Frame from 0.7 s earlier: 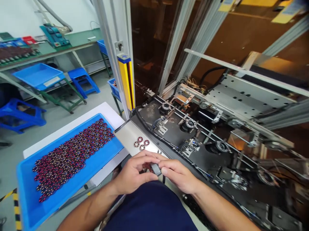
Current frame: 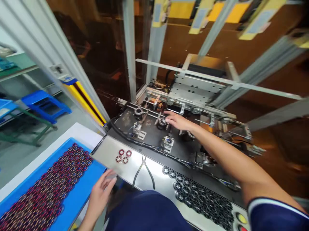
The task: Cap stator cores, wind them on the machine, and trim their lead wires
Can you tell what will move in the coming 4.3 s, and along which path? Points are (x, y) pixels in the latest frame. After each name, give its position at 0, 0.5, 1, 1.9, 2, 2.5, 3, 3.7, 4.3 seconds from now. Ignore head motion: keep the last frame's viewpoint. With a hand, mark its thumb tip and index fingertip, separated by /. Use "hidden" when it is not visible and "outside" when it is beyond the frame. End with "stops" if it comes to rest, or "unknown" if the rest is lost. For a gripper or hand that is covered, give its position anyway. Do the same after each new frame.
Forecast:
capped stator core: hidden hidden hidden (188, 195) (192, 203) (158, 186) (145, 192) (170, 179) (196, 133)
left hand: (117, 177)/(114, 169) (121, 181)/(118, 175) (123, 182)/(119, 176) (133, 183)/(131, 175) (136, 183)/(134, 174) (148, 183)/(148, 176) (140, 193)/(140, 178) (146, 197)/(144, 174) (137, 177)/(131, 170)
right hand: (165, 121)/(166, 126) (163, 123)/(162, 120) (162, 123)/(162, 120) (188, 198)/(184, 190) (186, 205)/(183, 199) (157, 193)/(157, 185) (149, 197)/(147, 191) (178, 180)/(173, 184) (194, 135)/(194, 135)

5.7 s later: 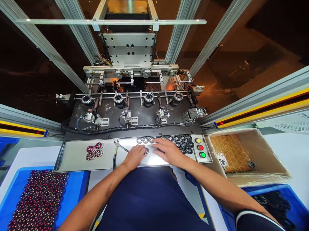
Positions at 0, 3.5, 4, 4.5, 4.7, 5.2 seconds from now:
capped stator core: (145, 151) (178, 95) stops
right hand: (154, 152)/(151, 147) (162, 100)/(148, 99) (135, 102)/(121, 98) (130, 102)/(117, 101) (127, 101)/(117, 102) (144, 98)/(129, 79)

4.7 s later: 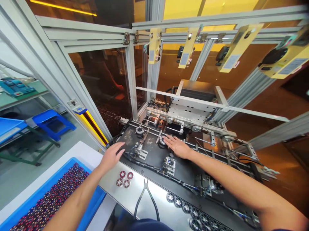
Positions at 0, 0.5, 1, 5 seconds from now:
left hand: (124, 151)/(125, 145) (142, 137)/(143, 131) (119, 167)/(112, 157) (124, 177)/(119, 168)
right hand: (173, 146)/(163, 142) (205, 164)/(202, 148) unknown

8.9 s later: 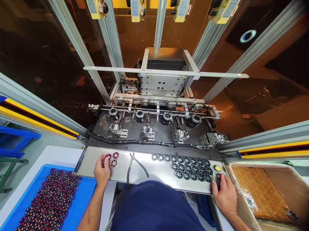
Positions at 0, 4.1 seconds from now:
left hand: (107, 158)/(104, 154) (112, 120)/(110, 114)

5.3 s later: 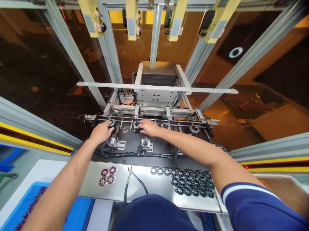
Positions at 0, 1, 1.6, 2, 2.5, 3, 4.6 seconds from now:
left hand: (114, 128)/(113, 123) (138, 133)/(139, 125) (135, 135)/(139, 126) (140, 132)/(140, 126) (164, 137)/(167, 128) (163, 140)/(168, 128) (189, 140)/(199, 129)
right hand: (139, 131)/(139, 128) (140, 121)/(142, 121) (139, 122)/(141, 122) (183, 125)/(180, 125) (169, 126)/(169, 124) (167, 120)/(169, 120) (197, 120)/(198, 119)

